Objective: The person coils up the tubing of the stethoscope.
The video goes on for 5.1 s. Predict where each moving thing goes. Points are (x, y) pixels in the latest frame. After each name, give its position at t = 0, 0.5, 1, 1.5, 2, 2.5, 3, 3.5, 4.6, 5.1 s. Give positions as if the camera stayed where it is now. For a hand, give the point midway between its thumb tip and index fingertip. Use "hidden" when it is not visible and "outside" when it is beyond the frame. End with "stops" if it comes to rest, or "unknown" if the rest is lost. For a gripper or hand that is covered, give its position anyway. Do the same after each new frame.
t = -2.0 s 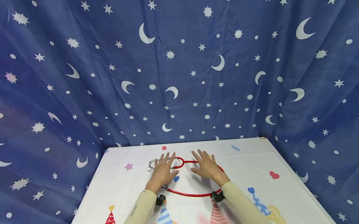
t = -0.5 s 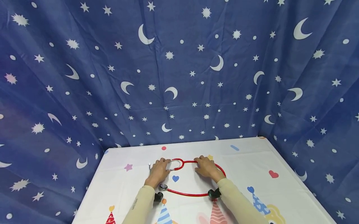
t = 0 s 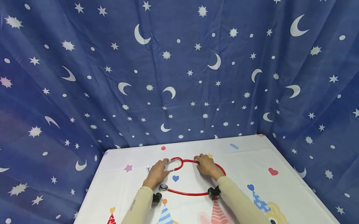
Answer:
red stethoscope: (183, 161) (184, 162) (184, 158) (185, 160) (180, 150) (175, 147) (178, 148) (186, 160) (196, 180) (195, 176)
left hand: (169, 166) (169, 171) (169, 170) (171, 168) (165, 161) (163, 155) (166, 158) (173, 167) (186, 183) (185, 180)
right hand: (195, 163) (194, 159) (195, 157) (198, 157) (199, 158) (191, 170) (192, 175) (198, 169) (191, 159) (189, 161)

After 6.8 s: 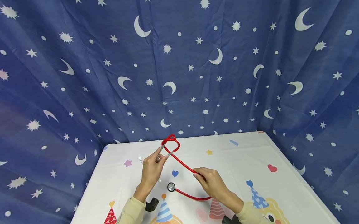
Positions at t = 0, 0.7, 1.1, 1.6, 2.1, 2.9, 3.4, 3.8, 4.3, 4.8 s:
red stethoscope: (173, 148) (173, 150) (175, 152) (182, 157) (190, 164) (196, 172) (198, 175) (198, 172) (187, 160) (181, 155)
left hand: (165, 151) (165, 154) (167, 156) (172, 161) (180, 167) (186, 175) (189, 177) (188, 176) (178, 166) (174, 162)
right hand: (192, 173) (195, 173) (194, 177) (199, 164) (197, 157) (191, 154) (191, 155) (191, 158) (189, 161) (189, 164)

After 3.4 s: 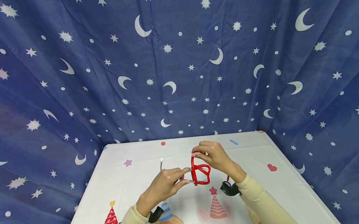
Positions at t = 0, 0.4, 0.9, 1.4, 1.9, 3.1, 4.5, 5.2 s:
red stethoscope: (199, 174) (198, 172) (188, 160) (182, 155) (179, 153) (176, 153) (190, 169) (196, 176)
left hand: (189, 177) (189, 176) (179, 166) (174, 162) (171, 159) (169, 158) (182, 170) (187, 178)
right hand: (192, 155) (191, 157) (189, 160) (190, 163) (188, 167) (191, 176) (192, 162) (192, 166)

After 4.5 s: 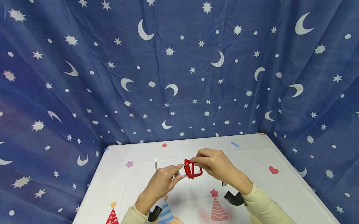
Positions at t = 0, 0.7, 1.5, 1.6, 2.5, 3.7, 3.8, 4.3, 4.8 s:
red stethoscope: (191, 170) (197, 177) (195, 169) (195, 168) (183, 156) (178, 154) (178, 154) (181, 157) (184, 161)
left hand: (183, 171) (188, 179) (187, 175) (187, 173) (176, 163) (172, 160) (172, 160) (175, 162) (177, 165)
right hand: (193, 163) (193, 167) (193, 159) (192, 159) (194, 165) (191, 176) (191, 176) (190, 180) (189, 179)

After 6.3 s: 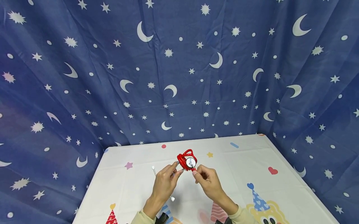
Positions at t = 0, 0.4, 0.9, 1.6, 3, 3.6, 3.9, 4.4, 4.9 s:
right hand: (195, 176) (195, 175) (195, 173) (193, 167) (195, 159) stops

